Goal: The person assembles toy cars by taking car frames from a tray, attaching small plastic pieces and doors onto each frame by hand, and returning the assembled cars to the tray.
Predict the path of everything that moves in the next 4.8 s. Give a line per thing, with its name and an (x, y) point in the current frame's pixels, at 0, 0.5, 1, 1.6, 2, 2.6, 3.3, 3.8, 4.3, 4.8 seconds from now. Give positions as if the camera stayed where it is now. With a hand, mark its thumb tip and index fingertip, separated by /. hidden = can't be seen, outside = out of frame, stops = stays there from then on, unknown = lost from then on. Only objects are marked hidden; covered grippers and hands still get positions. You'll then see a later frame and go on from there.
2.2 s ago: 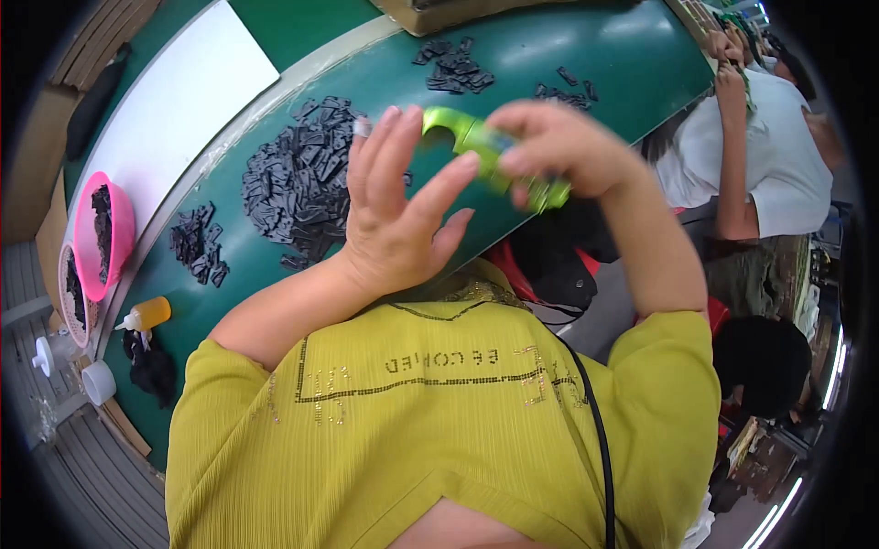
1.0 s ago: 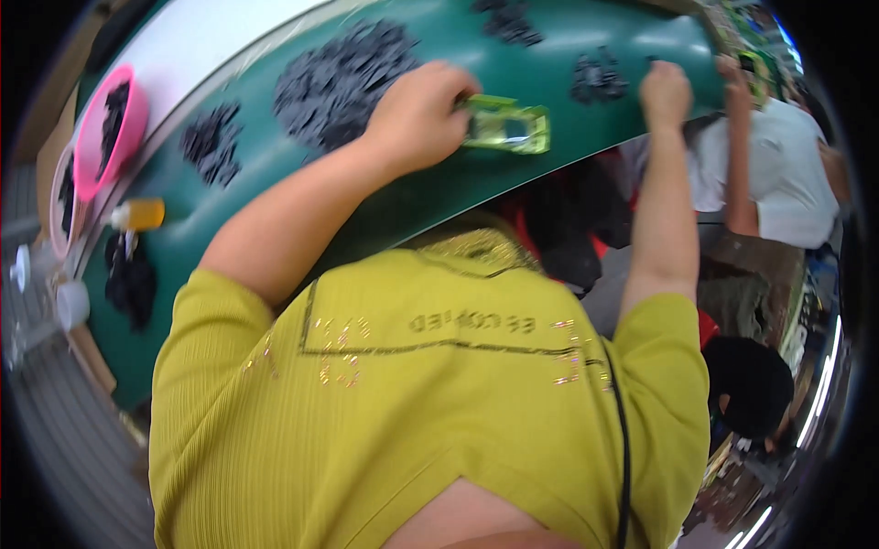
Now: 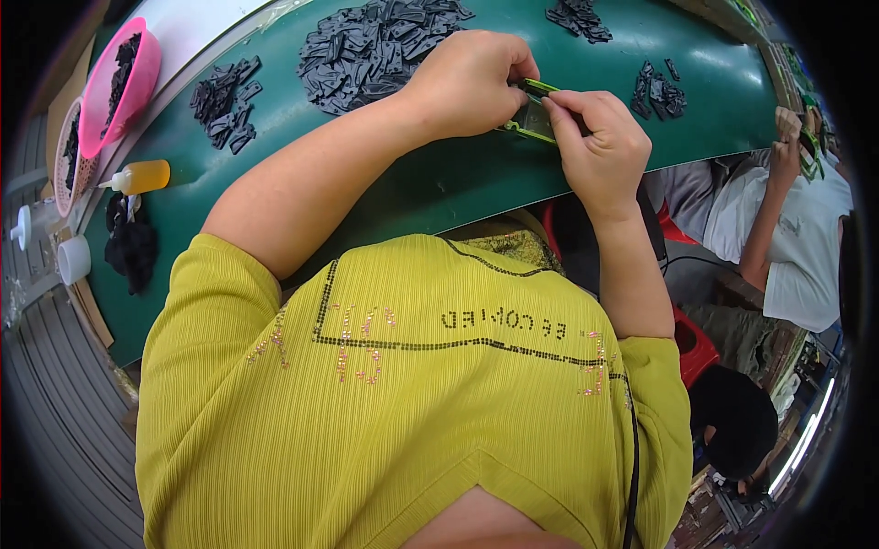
green toy car frame: (536, 113) (539, 107) (537, 129) (551, 124) (553, 133) (536, 135) (539, 134) (539, 133) (546, 127) (552, 123)
small black plastic piece: hidden hidden hidden hidden (614, 18) (535, 140) (535, 133) (531, 135) hidden hidden
left hand: (517, 93)/(523, 75) (521, 85)/(521, 70) (522, 103)/(518, 97) (523, 154)/(555, 92) (515, 145)/(556, 93) (518, 147)/(565, 97) (518, 148)/(538, 114) (517, 147)/(534, 121) (521, 146)/(522, 136) (526, 148)/(528, 140)
right hand: (554, 102)/(557, 97) (561, 87)/(568, 77) (555, 112)/(557, 107) (593, 5)/outside (623, 27)/(624, 15) (563, 147)/(543, 135) (562, 149)/(547, 139) (559, 150)/(545, 143) (552, 159)/(558, 146) (566, 158)/(565, 150)

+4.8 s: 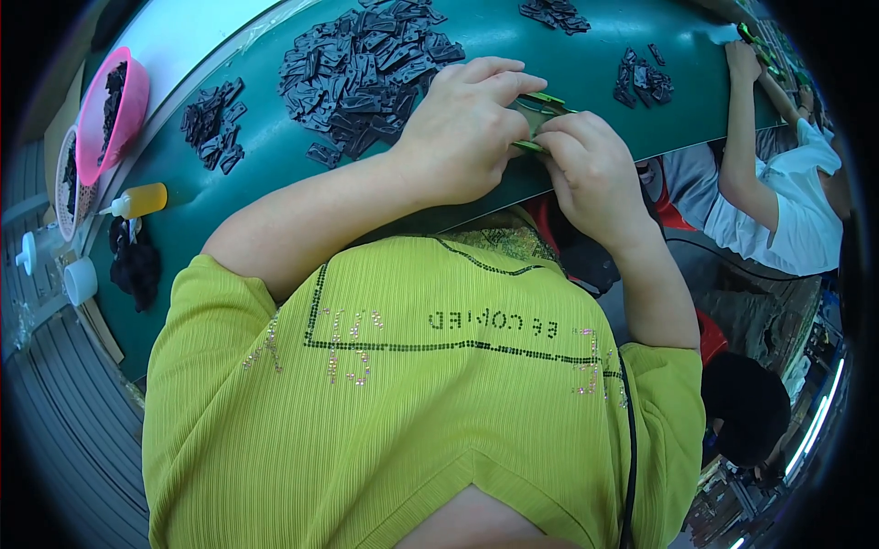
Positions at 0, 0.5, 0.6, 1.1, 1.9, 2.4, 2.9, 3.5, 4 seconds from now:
green toy car frame: (533, 121) (542, 110) (542, 109) (546, 122) (544, 183) (550, 182) (553, 178) (533, 95) (537, 97)
left hand: (509, 148)/(509, 139) (514, 140)/(519, 132) (513, 136)/(519, 127) (516, 136)/(533, 109) (531, 113)/(548, 117) (535, 111)/(549, 121) (535, 104)/(545, 116) (509, 51)/(497, 63) (507, 42)/(504, 59)
right hand: (549, 154)/(547, 147) (562, 144)/(556, 132) (562, 142)/(557, 130) (568, 141)/(569, 123) (564, 136)/(562, 120) (559, 134)/(561, 120) (559, 120)/(556, 111) (528, 142)/(537, 130) (522, 156)/(534, 146)

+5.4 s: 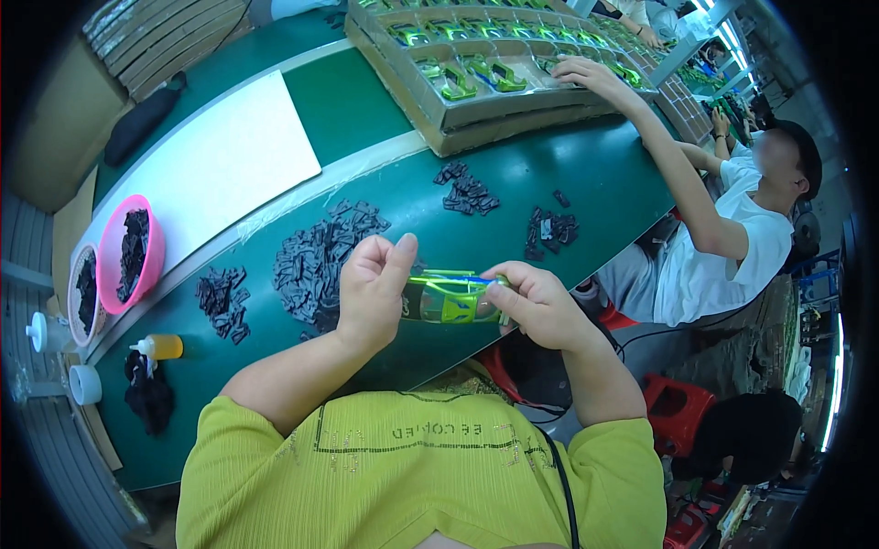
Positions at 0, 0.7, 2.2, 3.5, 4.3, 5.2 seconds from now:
green toy car frame: (450, 296) (537, 70) hidden hidden hidden hidden
green toy car frame: hidden hidden (472, 38) (464, 299) (464, 302) (445, 298)
small black plastic piece: hidden hidden hidden hidden (521, 248) (441, 287)
left hand: (404, 240)/(401, 260) (448, 300)/(439, 287) (460, 307)/(453, 284) (454, 302)/(452, 280) (435, 292)/(446, 279) (427, 289)/(432, 272)
right hand: (487, 298)/(484, 283) (540, 76)/(549, 63) (508, 32)/(488, 43) (571, 192)/(578, 194) (522, 251)/(521, 244) (462, 292)/(454, 285)

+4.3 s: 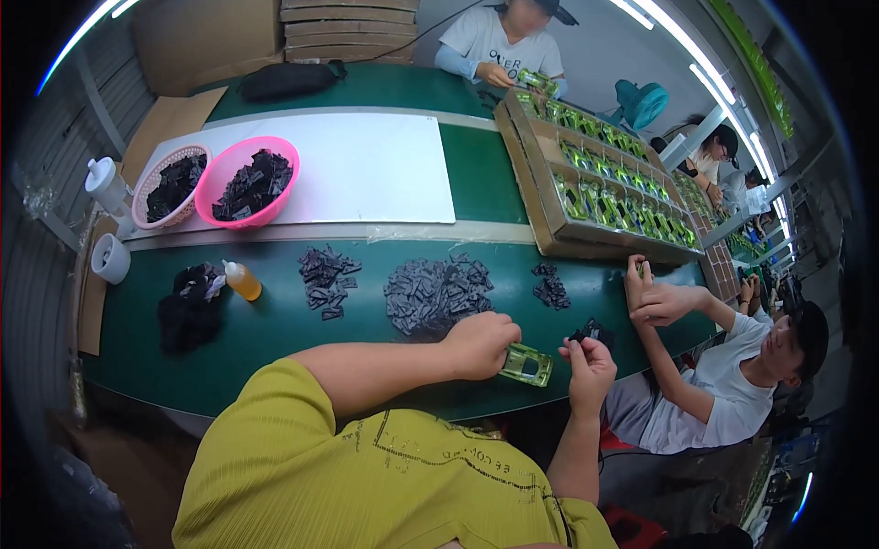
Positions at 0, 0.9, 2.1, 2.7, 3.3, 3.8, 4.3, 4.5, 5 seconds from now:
small black plastic piece: (573, 339) (515, 344) hidden hidden hidden hidden hidden hidden hidden
left hand: (501, 348)/(511, 342) (496, 343)/(503, 332) (502, 341)/(503, 332) (500, 347)/(497, 341) (502, 374)/(512, 338) stops
right hand: (573, 341)/(573, 336) (528, 353)/(526, 345) (527, 342)/(531, 340) (518, 354)/(524, 351) (548, 339)/(547, 346) (549, 346)/(550, 349) (560, 284)/(569, 289) (555, 288)/(567, 289) (563, 295)/(569, 291)

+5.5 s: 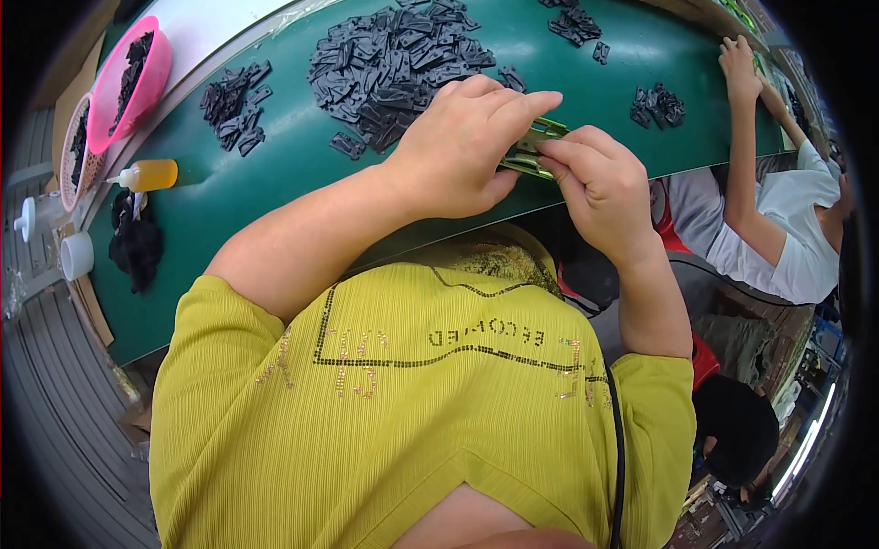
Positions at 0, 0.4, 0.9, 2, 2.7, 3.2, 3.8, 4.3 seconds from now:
green toy car frame: (533, 147) (526, 149) (527, 151) (541, 143) (541, 174) (556, 189) (544, 209) (551, 177)
left hand: (507, 165)/(554, 99) (504, 168)/(550, 116) (504, 167)/(540, 125) (510, 163)/(519, 155) (539, 177)/(545, 103) (537, 129)/(550, 106) (526, 149)/(543, 107) (530, 111)/(542, 90)
right hand: (546, 159)/(545, 152) (542, 163)/(534, 159) (549, 167)/(531, 164) (546, 172)/(543, 146) (550, 163)/(546, 125) (563, 124)/(561, 112) (566, 154)/(567, 142) (570, 116)/(562, 108)

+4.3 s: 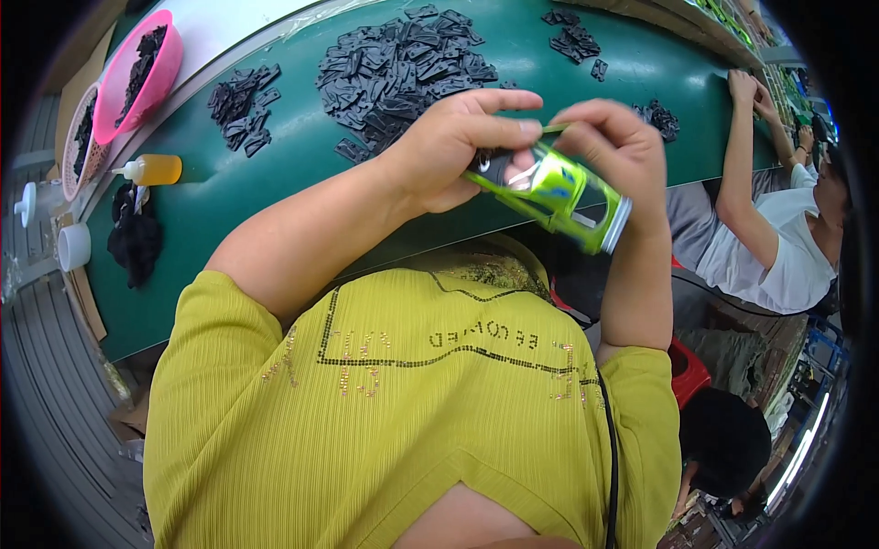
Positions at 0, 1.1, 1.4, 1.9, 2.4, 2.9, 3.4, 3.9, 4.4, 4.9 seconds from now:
green toy car frame: (547, 189) (534, 128) (531, 139) (522, 148) (514, 156) outside outside hidden hidden hidden
green toy car frame: hidden hidden hidden hidden hidden hidden hidden outside (607, 25) (529, 174)
left hand: (529, 125)/(540, 105) (501, 76)/(506, 66) (497, 86)/(506, 78) (510, 89)/(513, 90) (490, 91)/(490, 85) (483, 98)/(458, 41) (496, 125)/(500, 99) (501, 132)/(498, 107) (501, 137)/(504, 67) (488, 197)/(508, 139)
right hand: (566, 131)/(559, 123) (514, 186)/(526, 177) (507, 199)/(520, 191) (517, 192)/(548, 97) (519, 191)/(544, 119) unknown

